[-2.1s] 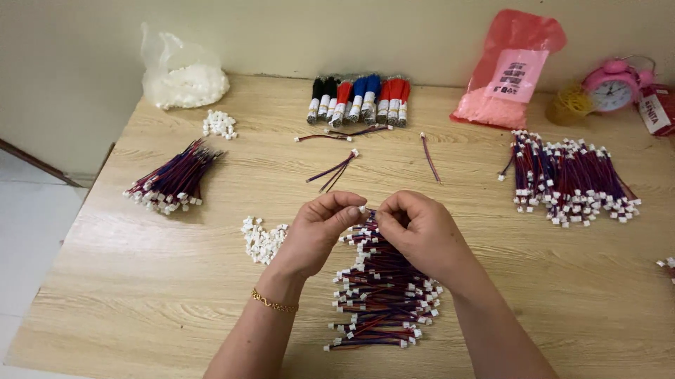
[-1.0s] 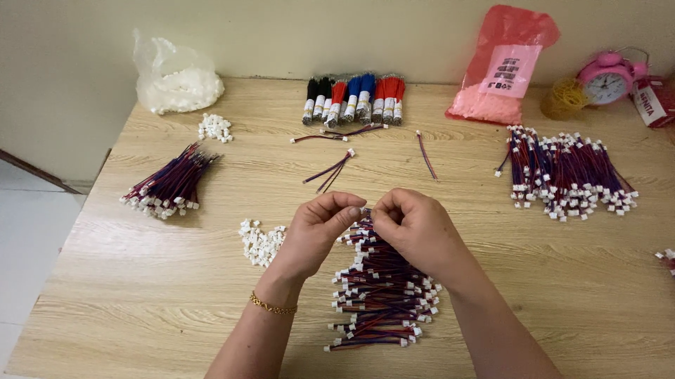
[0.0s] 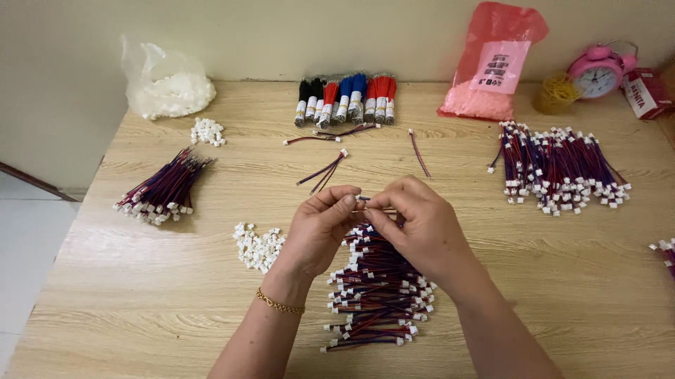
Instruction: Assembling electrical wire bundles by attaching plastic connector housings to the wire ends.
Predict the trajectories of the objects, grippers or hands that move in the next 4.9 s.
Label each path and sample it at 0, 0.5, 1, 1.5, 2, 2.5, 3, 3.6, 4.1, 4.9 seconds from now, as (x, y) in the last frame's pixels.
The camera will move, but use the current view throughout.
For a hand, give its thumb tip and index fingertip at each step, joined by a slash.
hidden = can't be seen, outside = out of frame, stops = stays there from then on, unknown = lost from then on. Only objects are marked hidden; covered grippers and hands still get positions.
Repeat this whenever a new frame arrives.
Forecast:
red and blue wire pair with white plug: (327, 175) (327, 175) (327, 175) (327, 175) (340, 159) (375, 210) (399, 211) (360, 222) (370, 203) (341, 223)
left hand: (351, 197)/(358, 191) (355, 199)/(362, 194) (364, 204)/(367, 198) (332, 168)/(324, 160) (343, 167)/(340, 167) (387, 198)/(395, 193) (352, 205)/(356, 204) (367, 213)/(369, 214) (370, 205)/(369, 200) (364, 213)/(362, 206)
right hand: (371, 211)/(368, 208) (378, 202)/(383, 211) (375, 202)/(382, 209) (377, 215)/(378, 211) (387, 197)/(387, 189) (384, 188)/(378, 186) (439, 174)/(434, 175) (375, 208)/(375, 208) (384, 200)/(381, 207) (375, 214)/(367, 212)

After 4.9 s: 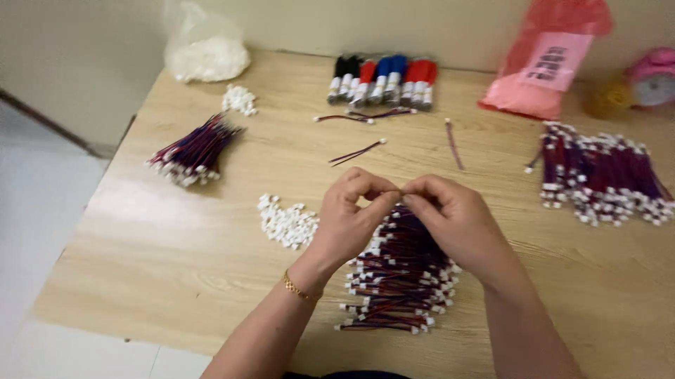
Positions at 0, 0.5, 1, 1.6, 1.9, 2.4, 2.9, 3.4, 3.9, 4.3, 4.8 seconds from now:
red and blue wire pair with white plug: (404, 194) (396, 184) (407, 187) (420, 196) (422, 193) (424, 191) (423, 193) (425, 193) (425, 192) (419, 192) (416, 189)
left hand: (397, 196)/(396, 188) (300, 204)/(297, 194) (306, 201)/(303, 203) (386, 189)/(389, 180) (393, 195)/(387, 179) (388, 190)/(392, 180) (388, 192)/(390, 185) (391, 192)/(396, 185) (393, 192)/(397, 185) (400, 192)/(403, 187) (386, 185)/(391, 180)
right hand: (409, 198)/(400, 196) (402, 185)/(399, 187) (404, 190)/(401, 190) (408, 197)/(404, 200) (403, 200)/(403, 205) (406, 198)/(409, 203) (405, 198)/(410, 203) (405, 198)/(409, 205) (410, 194)/(411, 200) stops

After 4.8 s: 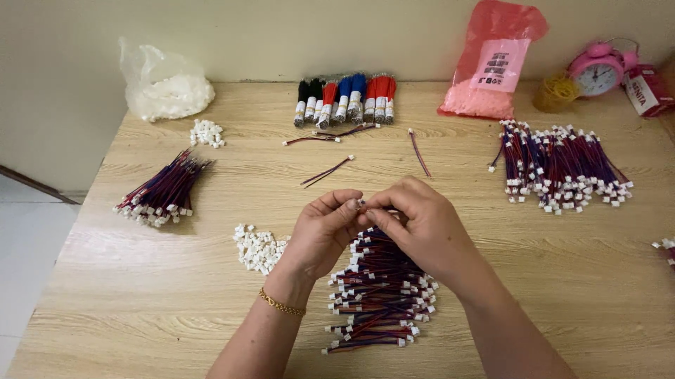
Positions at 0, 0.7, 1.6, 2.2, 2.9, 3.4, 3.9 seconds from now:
red and blue wire pair with white plug: (327, 172) (327, 172) (327, 172) (343, 166) (392, 199) (391, 201) (394, 193)
left hand: (355, 202)/(359, 196) (356, 202)/(362, 194) (366, 200)/(367, 191) (340, 169)/(334, 169) (389, 200)/(395, 197) (385, 203)/(387, 207) (387, 196)/(395, 185)
right hand: (373, 209)/(367, 206) (375, 202)/(383, 209) (379, 214)/(384, 214) (381, 209)/(381, 203) (395, 194)/(389, 190) (397, 194)/(395, 192) (406, 182)/(407, 184)

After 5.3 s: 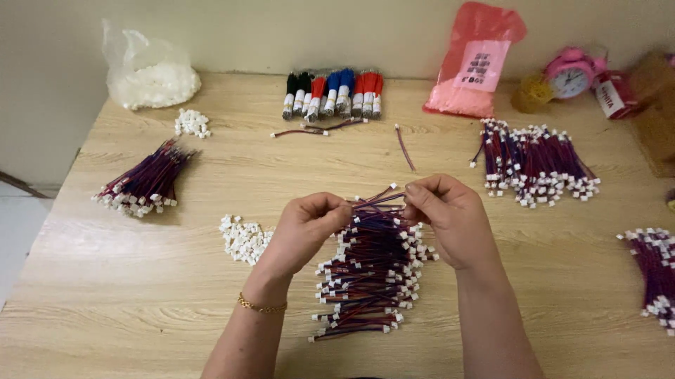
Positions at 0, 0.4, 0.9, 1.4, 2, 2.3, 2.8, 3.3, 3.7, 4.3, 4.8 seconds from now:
red and blue wire pair with white plug: (378, 200) (379, 199) (359, 203) (348, 197) (358, 213) (367, 214) (365, 206) (370, 204) (373, 206) (370, 205) (362, 207)
left hand: (348, 211)/(351, 212) (340, 212)/(343, 212) (352, 207)/(356, 209) (340, 197)/(341, 197) (349, 216)/(348, 213) (335, 222)/(340, 214) (279, 223)/(277, 225) (281, 227)/(279, 230) (280, 227)/(278, 232) (337, 198)/(344, 190) (340, 205)/(346, 197)
right hand: (407, 186)/(409, 191) (425, 184)/(436, 169) (363, 204)/(362, 206) (355, 200)/(360, 202) (364, 213)/(361, 211) (365, 219)/(364, 218) (363, 211)/(361, 211) (367, 210)/(366, 212) (369, 210)/(370, 212) (368, 210)/(370, 213) (362, 211)/(362, 214)

